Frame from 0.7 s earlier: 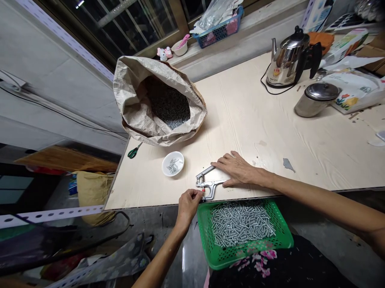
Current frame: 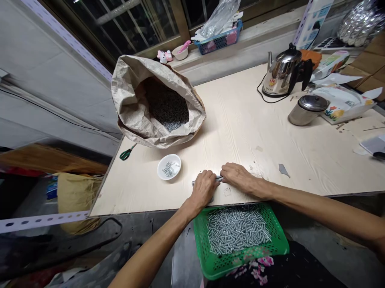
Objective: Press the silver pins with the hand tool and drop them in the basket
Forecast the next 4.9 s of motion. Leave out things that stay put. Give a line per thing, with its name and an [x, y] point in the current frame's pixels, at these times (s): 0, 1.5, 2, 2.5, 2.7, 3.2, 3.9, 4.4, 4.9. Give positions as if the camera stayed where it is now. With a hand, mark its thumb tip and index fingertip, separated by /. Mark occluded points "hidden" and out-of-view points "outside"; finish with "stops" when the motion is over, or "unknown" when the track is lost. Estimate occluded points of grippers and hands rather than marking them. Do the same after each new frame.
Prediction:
silver hand press pliers: [215, 179] [204, 180] [202, 180] [201, 179] [199, 178] [198, 173] [201, 179] [201, 179] [202, 185]
small silver pin: hidden hidden hidden [189, 186] [196, 185] [196, 184] [195, 188] [195, 190] [196, 198]
left hand: [217, 182]/[214, 181] [204, 195]/[205, 193] [173, 164]/[175, 168] [190, 186]/[189, 190] [197, 187]/[196, 190] [199, 185]/[198, 183] [196, 186]/[194, 190] [196, 189]/[195, 193] [201, 197]/[196, 202]
right hand: [222, 179]/[224, 179] [222, 158]/[220, 162] [218, 160]/[218, 161] [212, 178]/[211, 180] [202, 180]/[199, 176] [197, 182]/[197, 184] [215, 178]/[217, 183] [216, 178]/[217, 183] [214, 186]/[216, 184]

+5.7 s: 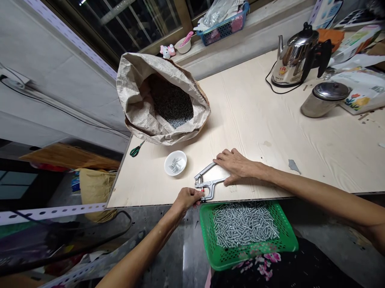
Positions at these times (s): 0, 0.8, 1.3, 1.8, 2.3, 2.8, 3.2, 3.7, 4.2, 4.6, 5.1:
silver hand press pliers: [209, 182] [219, 174] [205, 179] [209, 180] [210, 170] [209, 169] [209, 168] [208, 171] [210, 176] [211, 179] [211, 179]
small silver pin: hidden hidden hidden hidden hidden hidden [194, 171] [202, 180] [205, 187] [206, 192] [206, 192]
left hand: [207, 192]/[201, 201] [220, 176]/[219, 175] [228, 188]/[229, 183] [200, 187]/[196, 189] [208, 199]/[208, 201] [177, 159]/[179, 162] [194, 170]/[195, 173] [202, 178]/[203, 180] [208, 186]/[206, 189] [210, 191]/[207, 195] [206, 190]/[205, 195]
right hand: [224, 184]/[217, 165] [223, 173]/[226, 173] [223, 162]/[223, 162] [222, 155]/[221, 159] [229, 146]/[225, 150] [227, 147]/[224, 149] [218, 170]/[220, 173] [218, 171]/[220, 175] [219, 176]/[221, 178] [228, 185]/[214, 159] [228, 183]/[219, 165]

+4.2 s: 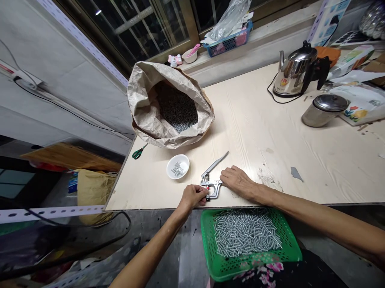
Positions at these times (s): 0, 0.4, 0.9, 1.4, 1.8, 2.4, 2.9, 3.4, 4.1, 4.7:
silver hand press pliers: [212, 181] [214, 184] [214, 184] [223, 179] [215, 175] [211, 180] [209, 183] stops
left hand: [210, 191]/[208, 194] [212, 196]/[209, 200] [209, 194]/[207, 200] [226, 183]/[225, 171] [224, 181]/[225, 174] [221, 191]/[220, 185] [201, 191]/[199, 195] [188, 181]/[189, 183] [176, 169]/[178, 171] [191, 179]/[191, 176]
right hand: [222, 181]/[223, 183] [231, 191]/[217, 164] [230, 189]/[222, 169] [230, 182]/[227, 173] [228, 183]/[226, 170] [226, 166]/[223, 162] [224, 183]/[226, 184] [224, 182]/[226, 186] stops

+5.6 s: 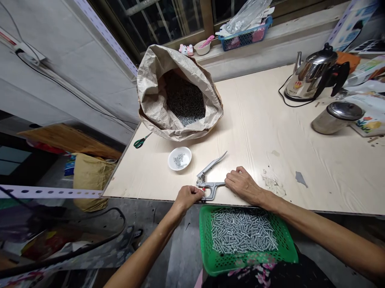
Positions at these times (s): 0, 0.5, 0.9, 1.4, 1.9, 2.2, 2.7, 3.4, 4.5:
silver hand press pliers: [209, 182] [210, 182] [209, 182] [218, 177] [221, 177] [209, 179] stops
left hand: [205, 193]/[203, 197] [205, 194]/[201, 200] [205, 193]/[199, 200] [220, 188]/[218, 170] [224, 178]/[221, 180] [226, 189]/[228, 183] [203, 186]/[199, 188] [182, 165]/[182, 167] [198, 187]/[197, 187]
right hand: [226, 181]/[229, 185] [231, 192]/[217, 162] [228, 188]/[219, 164] [229, 188]/[222, 171] [224, 176]/[228, 177] [226, 176]/[225, 167] [229, 160]/[226, 162] [229, 160]/[226, 164] [219, 183]/[221, 186]

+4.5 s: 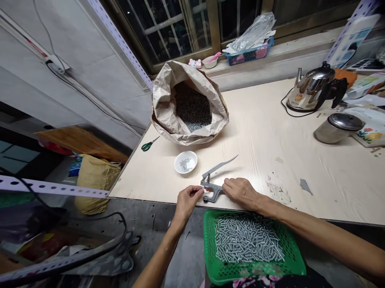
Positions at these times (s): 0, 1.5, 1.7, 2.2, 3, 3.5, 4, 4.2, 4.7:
silver hand press pliers: [214, 184] [216, 187] [216, 187] [225, 182] [226, 182] [215, 183] stops
small silver pin: [204, 190] hidden [209, 198] hidden hidden [207, 195] hidden hidden hidden
right hand: [224, 187]/[227, 190] [228, 196]/[221, 170] [228, 194]/[221, 172] [233, 194]/[228, 174] [232, 187]/[233, 180] [235, 163]/[234, 165] stops

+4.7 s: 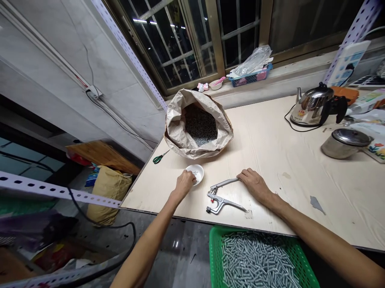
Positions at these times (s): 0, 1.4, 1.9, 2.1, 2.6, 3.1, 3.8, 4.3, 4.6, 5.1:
silver hand press pliers: [221, 198] [220, 197] [220, 200] [221, 202] [222, 203] [223, 203] [223, 203] [235, 203] [235, 202] [233, 197]
small silver pin: hidden [210, 203] [210, 208] [210, 209] [211, 211] [212, 211] [212, 211] hidden hidden hidden
left hand: [194, 179]/[195, 182] [210, 201]/[210, 205] [212, 207]/[210, 210] [212, 209]/[210, 212] [213, 212]/[211, 215] [215, 212]/[210, 214] [213, 210]/[210, 214] [236, 214]/[238, 194] [238, 209]/[239, 197] [236, 201]/[233, 193]
right hand: [243, 177]/[239, 180] [244, 174]/[238, 177] [243, 177]/[240, 181] [243, 178]/[240, 182] [240, 193]/[238, 184] [243, 217]/[239, 188] [239, 212]/[239, 187] [240, 217]/[238, 193] [243, 209]/[239, 200] [240, 203]/[239, 193]

